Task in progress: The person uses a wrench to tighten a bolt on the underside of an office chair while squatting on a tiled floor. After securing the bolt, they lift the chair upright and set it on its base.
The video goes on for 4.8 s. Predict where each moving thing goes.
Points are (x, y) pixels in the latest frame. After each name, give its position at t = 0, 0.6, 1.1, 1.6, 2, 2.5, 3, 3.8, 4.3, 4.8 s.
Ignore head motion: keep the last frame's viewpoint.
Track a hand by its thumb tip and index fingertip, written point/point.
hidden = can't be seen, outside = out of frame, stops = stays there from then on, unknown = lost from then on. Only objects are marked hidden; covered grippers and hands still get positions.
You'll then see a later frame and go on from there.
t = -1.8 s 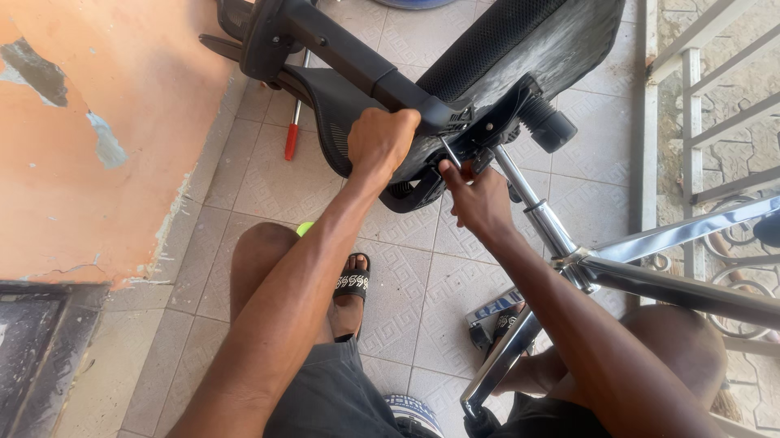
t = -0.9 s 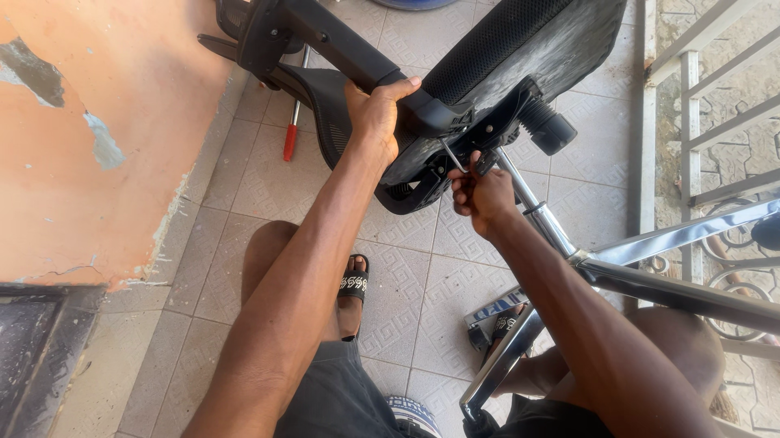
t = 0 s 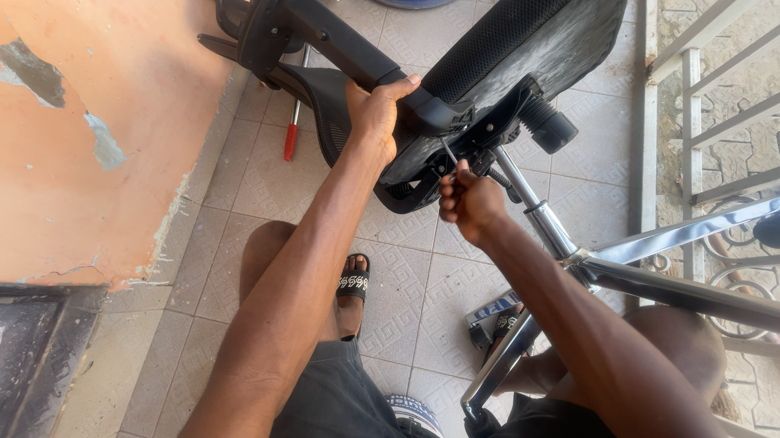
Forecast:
left hand: (416, 80)/(382, 69) (418, 80)/(383, 69) (418, 80)/(388, 71) (419, 82)/(397, 74) (419, 81)/(396, 74) (419, 82)/(395, 74) (419, 81)/(397, 74) (419, 83)/(394, 76) (419, 83)/(389, 74) (419, 81)/(399, 74)
right hand: (467, 163)/(452, 182) (448, 168)/(459, 188) (474, 156)/(458, 173) (455, 170)/(464, 171) (469, 164)/(441, 184) (465, 168)/(452, 196) (466, 162)/(459, 186) (449, 164)/(450, 195) (453, 162)/(462, 181) (478, 149)/(457, 177)

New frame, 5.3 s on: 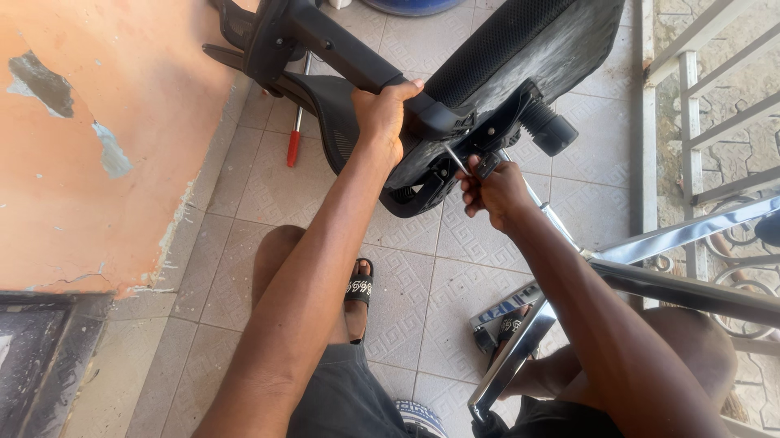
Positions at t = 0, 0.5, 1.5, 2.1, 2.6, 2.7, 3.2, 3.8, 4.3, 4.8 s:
silver hex wrench: (459, 162) (504, 133) (484, 130) (479, 133) (480, 130) (484, 133) (482, 133) (490, 142) (480, 126) (476, 128)
left hand: (420, 84)/(399, 76) (407, 79)/(331, 60) (457, 117)/(469, 112) (455, 116)/(466, 111) (466, 101)/(460, 115) (463, 102)/(459, 117) (469, 105)/(461, 120) (496, 161)/(480, 157) (464, 108)/(466, 106) (473, 116)/(461, 120)
right hand: (474, 155)/(465, 176) (511, 141)/(513, 152) (491, 141)/(495, 151) (503, 122)/(487, 151) (485, 135)/(505, 133) (486, 145)/(498, 137) (487, 136)/(483, 139) (497, 138)/(486, 140) (491, 144)/(490, 140) (489, 151)/(486, 133)

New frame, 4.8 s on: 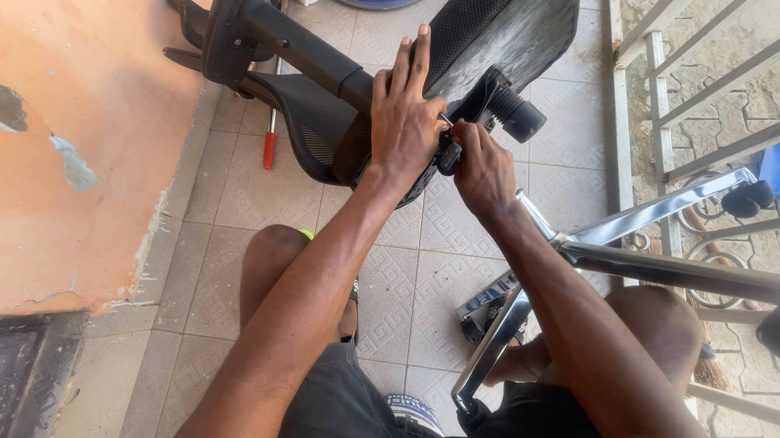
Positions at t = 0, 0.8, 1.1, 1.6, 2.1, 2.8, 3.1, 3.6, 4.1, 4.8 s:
silver hex wrench: (448, 122) (454, 132) (452, 132) (449, 128) (449, 127) (450, 126) (450, 125) (450, 128) (445, 120) (474, 125)
left hand: (445, 109)/(433, 115) (433, 105)/(428, 116) (439, 108)/(431, 115) (443, 110)/(431, 112) (439, 111)/(434, 102) (442, 101)/(433, 108) (441, 105)/(432, 108) (439, 100)/(429, 112) (440, 108)/(430, 109) (424, 84)/(428, 79)
right hand: (463, 145)/(458, 126) (474, 130)/(472, 138) (457, 144)/(462, 137) (454, 152)/(461, 135) (454, 136)/(463, 143) (456, 134)/(461, 162) (454, 136)/(457, 160) (460, 130)/(451, 163) (465, 128)/(470, 141) (490, 128)/(483, 149)

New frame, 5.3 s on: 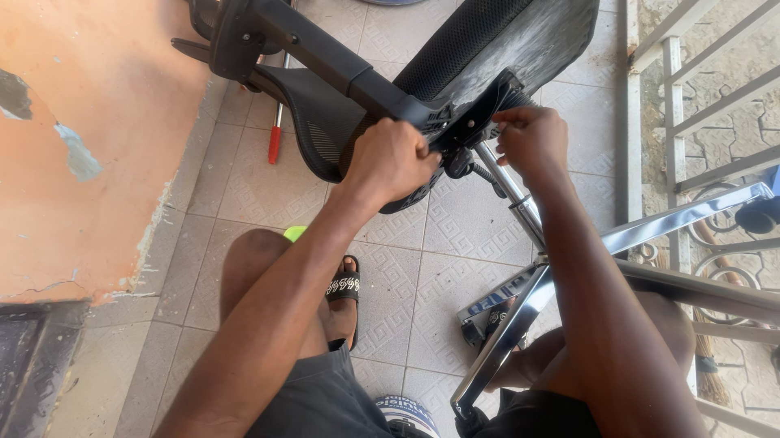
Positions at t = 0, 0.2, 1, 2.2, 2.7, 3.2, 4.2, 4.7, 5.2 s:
silver hex wrench: (494, 131) (486, 132) (469, 134) (465, 139) (480, 148) (456, 131) (455, 136) stops
left hand: (433, 159)/(415, 173) (430, 172)/(425, 158) (461, 125)/(461, 130) (457, 127)/(463, 136) (454, 136)/(459, 137) (461, 136)/(463, 142) (455, 130)/(457, 138) (454, 127)/(454, 132) (460, 126)/(458, 132)
right hand: (505, 124)/(496, 120) (498, 127)/(487, 120) (480, 144)/(475, 148) (477, 140)/(473, 149) (495, 169)/(502, 178) (461, 153)/(453, 160) (464, 150)/(460, 158) (473, 161)/(464, 167) (479, 148)/(463, 163)

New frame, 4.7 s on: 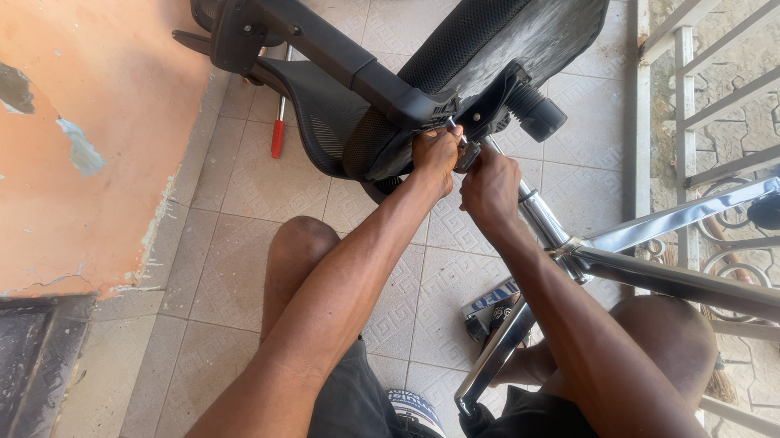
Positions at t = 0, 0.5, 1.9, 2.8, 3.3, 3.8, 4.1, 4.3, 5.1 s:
right hand: (479, 162)/(469, 167) (485, 149)/(468, 164) (475, 151)/(470, 162) (469, 154)/(455, 163) (471, 145)/(463, 152) (475, 149)/(455, 143) (468, 150)/(469, 157) (470, 144)/(454, 158) (480, 145)/(470, 152)

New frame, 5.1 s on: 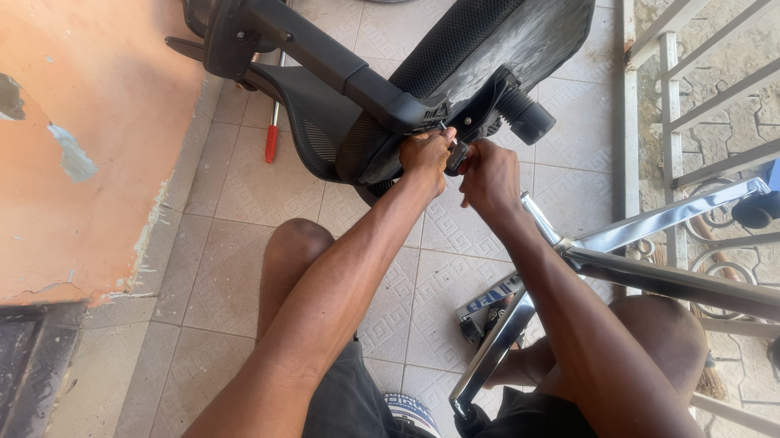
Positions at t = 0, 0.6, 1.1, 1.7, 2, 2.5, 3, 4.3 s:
right hand: (474, 154)/(464, 161) (469, 166)/(465, 169) (473, 164)/(459, 171) (472, 155)/(469, 160) (473, 160)/(459, 175) (458, 159)/(457, 180) (464, 159)/(452, 173) (482, 146)/(461, 169)

